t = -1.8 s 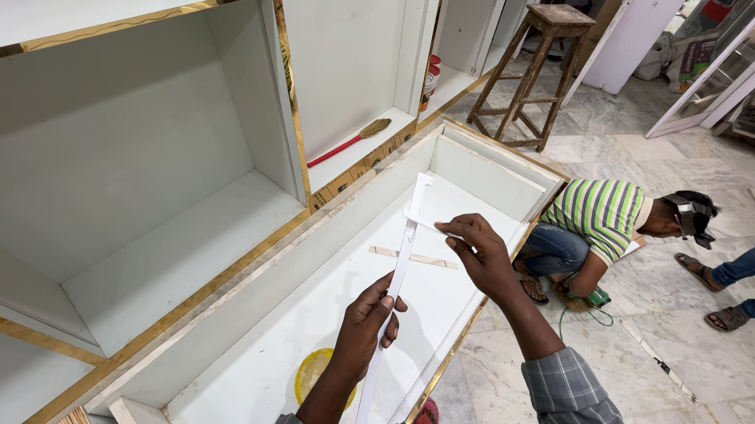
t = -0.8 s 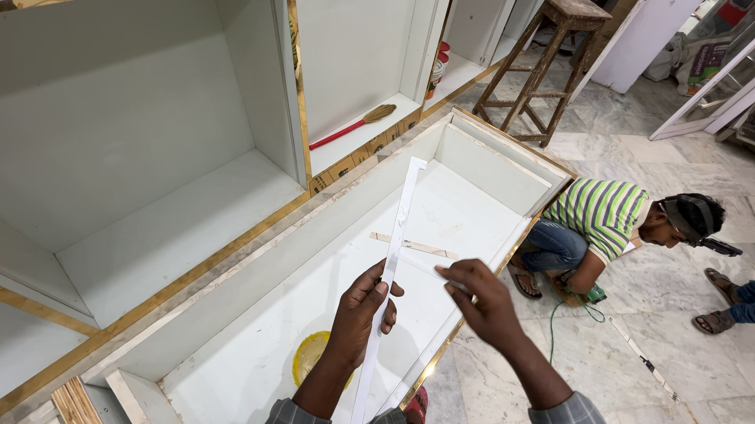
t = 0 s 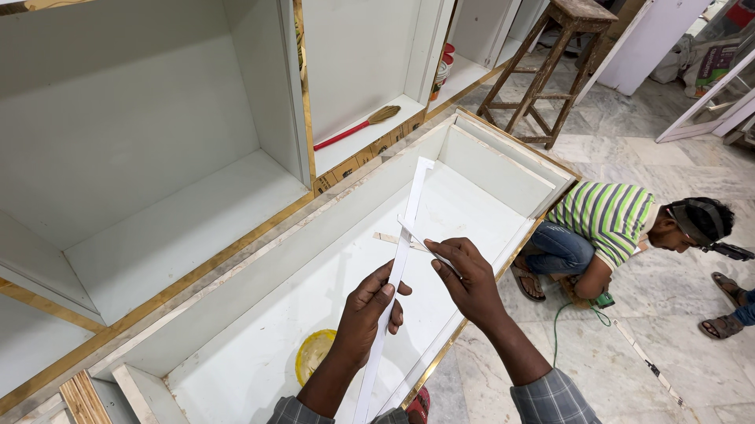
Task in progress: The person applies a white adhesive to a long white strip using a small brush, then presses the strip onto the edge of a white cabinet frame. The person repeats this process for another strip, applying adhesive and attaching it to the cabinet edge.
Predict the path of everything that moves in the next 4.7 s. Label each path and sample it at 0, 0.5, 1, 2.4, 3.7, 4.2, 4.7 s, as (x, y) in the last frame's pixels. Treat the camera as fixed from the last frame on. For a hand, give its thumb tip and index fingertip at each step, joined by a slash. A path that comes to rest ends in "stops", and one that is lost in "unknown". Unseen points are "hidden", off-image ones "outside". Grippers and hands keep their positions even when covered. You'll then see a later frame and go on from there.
short white glue spreader: (422, 241) (421, 272) (423, 236) (421, 256) (429, 250) (432, 246) (417, 282)
left hand: (392, 285)/(401, 262) (387, 285)/(395, 263) (392, 287)/(400, 265) (393, 314)/(401, 288) stops
right hand: (432, 264)/(425, 243) (439, 293)/(432, 272) (444, 256)/(431, 239) (441, 280)/(428, 259) (454, 268)/(438, 253) (454, 270)/(442, 249) (441, 302)/(427, 283)

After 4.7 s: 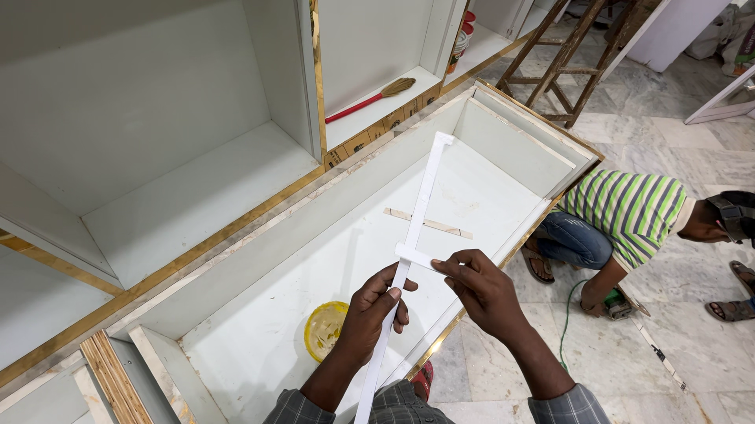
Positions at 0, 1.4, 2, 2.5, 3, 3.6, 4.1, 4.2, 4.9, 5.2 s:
long white notched laminate strip: (401, 274) (395, 270) (393, 264) (391, 263) (390, 265) (388, 259) (402, 271) (400, 276) (395, 276) (394, 270)
short white glue spreader: (425, 260) (417, 266) (417, 263) (421, 259) (418, 260) (431, 270) (413, 280) (423, 270) (428, 274) (427, 279)
left hand: (398, 291)/(406, 267) (391, 299)/(399, 275) (386, 305)/(392, 278) (384, 304)/(390, 279) (384, 305)/(390, 280) (381, 300)/(389, 276) (395, 302)/(405, 281) (394, 303)/(404, 280) (392, 305)/(398, 280) (389, 303)/(394, 279)
right hand: (447, 281)/(434, 262) (433, 288)/(423, 266) (438, 284)/(425, 264) (449, 278)/(433, 261) (441, 282)/(426, 262) (442, 293)/(437, 274) (427, 292)/(419, 279) (431, 289)/(425, 275) (450, 294)/(439, 277) (453, 293)/(441, 281)

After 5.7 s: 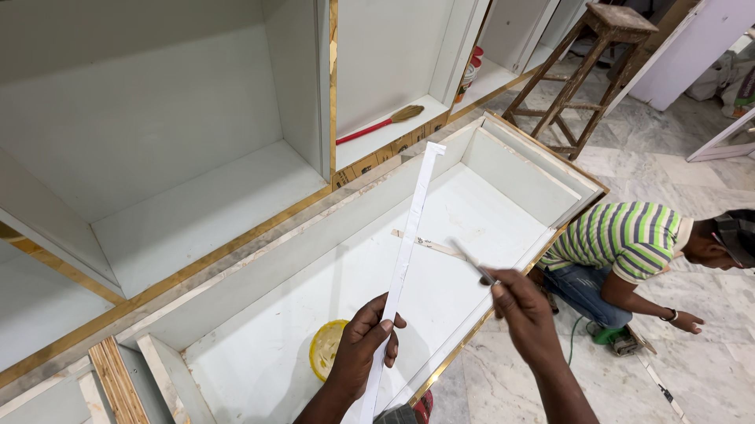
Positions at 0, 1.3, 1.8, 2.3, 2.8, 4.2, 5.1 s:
long white notched laminate strip: (398, 281) (412, 279) (407, 277) (296, 282) (259, 366) (234, 393) (271, 357)
short white glue spreader: (473, 263) (481, 179) (482, 187) (372, 282) hidden hidden hidden
left hand: (390, 323)/(395, 297) (395, 327)/(402, 299) (389, 326)/(396, 298) (308, 324)/(307, 296) (315, 413)/(298, 386) outside (300, 392)/(297, 377)
right hand: (492, 290)/(482, 276) (487, 212)/(486, 190) (492, 217)/(491, 196) (393, 282)/(388, 277) (337, 325)/(328, 325) (318, 341)/(315, 336) (322, 344)/(316, 341)

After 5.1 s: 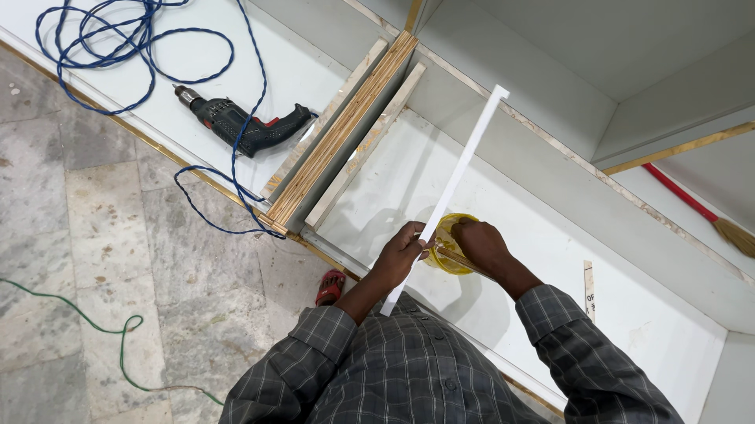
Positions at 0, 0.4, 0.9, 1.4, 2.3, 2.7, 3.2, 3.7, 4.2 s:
long white notched laminate strip: (444, 203) (444, 205) (458, 214) (456, 214) (465, 187) (473, 199) (471, 197) (484, 171) (484, 184)
short white glue spreader: hidden hidden hidden hidden (500, 206) (498, 202) (502, 212) (509, 199) (516, 185)
left hand: (423, 240)/(432, 232) (423, 243)/(431, 236) (432, 252)/(437, 246) (434, 250)/(438, 244) (440, 243)/(451, 223) (447, 249)/(461, 226) (447, 249)/(461, 225) (446, 247)/(456, 218) (450, 249)/(463, 217)
right hand: (459, 244)/(459, 237) (466, 242)/(462, 234) (463, 239)/(465, 235) (463, 238)/(465, 237) (523, 240)/(516, 220) (511, 232)/(507, 213) (528, 244)/(513, 220) (548, 249)/(540, 226) (534, 223)/(527, 197)

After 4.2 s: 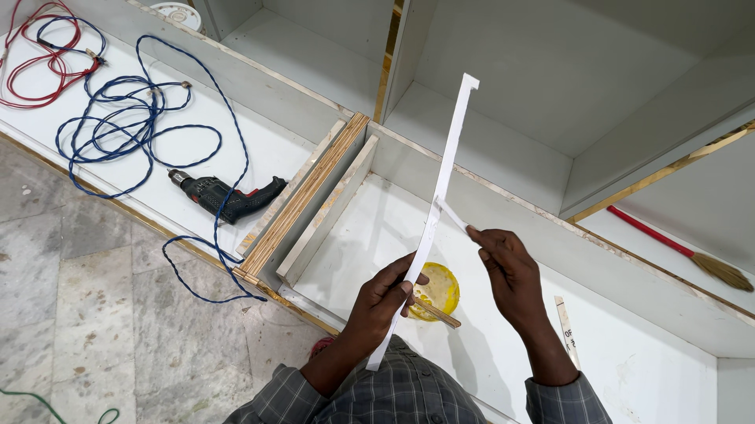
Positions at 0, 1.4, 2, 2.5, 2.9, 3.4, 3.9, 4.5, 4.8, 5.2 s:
long white notched laminate strip: (432, 224) (421, 224) (418, 214) (411, 221) (392, 219) (334, 211) (311, 232) (298, 245) (296, 242) (289, 228)
short white glue spreader: (459, 223) (441, 221) (453, 224) (428, 242) (443, 216) (366, 236) (331, 251) (320, 247) (313, 258) (303, 259)
left hand: (409, 284)/(418, 255) (406, 278)/(414, 248) (400, 286)/(408, 257) (399, 285)/(406, 256) (380, 284)/(389, 260) (327, 261)/(337, 242) (304, 292)/(313, 280) (286, 320)/(299, 304) (283, 317)/(295, 301) (256, 304)/(270, 292)
right hand: (479, 254)/(468, 232) (453, 249)/(447, 225) (477, 251)/(466, 233) (451, 267)/(434, 246) (454, 252)/(448, 231) (378, 263)/(374, 243) (344, 274)/(340, 257) (329, 271)/(324, 248) (332, 282)/(320, 262) (324, 284)/(312, 262)

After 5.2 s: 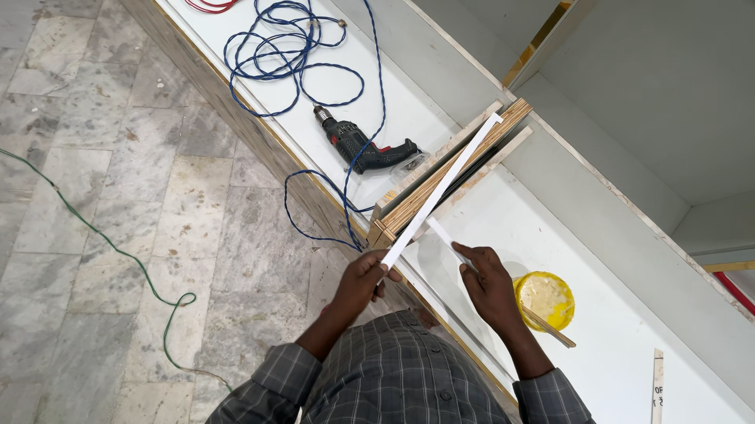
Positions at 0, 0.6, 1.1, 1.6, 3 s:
short white glue spreader: (446, 239) (435, 205) (428, 217) (435, 212) (440, 207)
left hand: (384, 266)/(394, 258) (365, 249)/(374, 240) stops
right hand: (461, 269)/(454, 245) (446, 231)/(442, 209) (439, 245)/(432, 223) (448, 240)/(439, 217) (456, 235)/(446, 213)

